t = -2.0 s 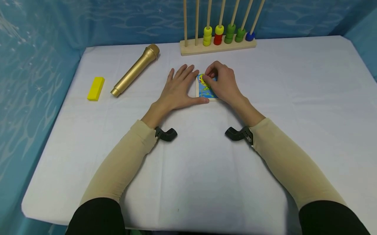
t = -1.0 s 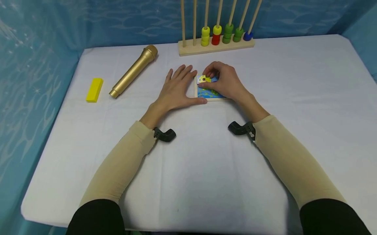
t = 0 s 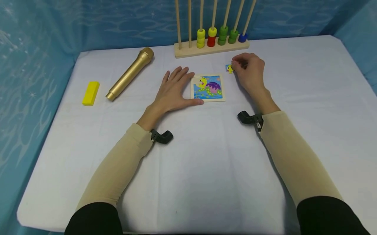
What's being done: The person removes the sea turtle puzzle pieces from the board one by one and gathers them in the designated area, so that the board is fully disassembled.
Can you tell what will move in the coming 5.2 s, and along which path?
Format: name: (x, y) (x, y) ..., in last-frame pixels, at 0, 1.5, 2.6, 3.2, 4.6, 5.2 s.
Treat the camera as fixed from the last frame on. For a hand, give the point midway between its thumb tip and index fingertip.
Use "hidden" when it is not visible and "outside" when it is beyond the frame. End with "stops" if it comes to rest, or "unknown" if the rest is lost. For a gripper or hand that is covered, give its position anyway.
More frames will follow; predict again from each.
right hand: (239, 60) (210, 81) (209, 76) stops

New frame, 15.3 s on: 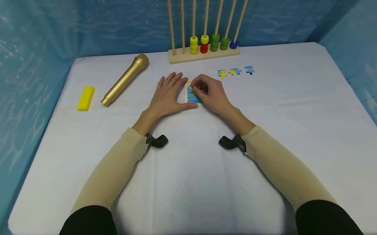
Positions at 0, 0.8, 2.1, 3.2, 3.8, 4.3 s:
blue edge puzzle piece with yellow flipper: (192, 91) (192, 90) (226, 84) hidden hidden (227, 83)
right hand: (198, 87) (199, 87) (234, 83) (218, 87) (211, 91) (207, 92)

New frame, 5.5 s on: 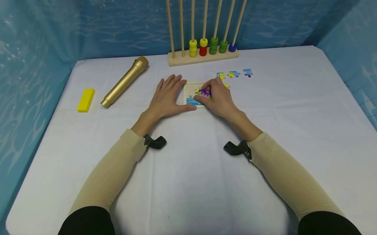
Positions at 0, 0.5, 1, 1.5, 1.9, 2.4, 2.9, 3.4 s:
yellow, green and purple puzzle piece: (200, 92) (200, 92) (200, 92) (200, 92) (200, 90) (202, 90) (233, 86) (237, 84)
right hand: (205, 94) (205, 94) (204, 94) (205, 93) (205, 91) (209, 85) (242, 78) (248, 79)

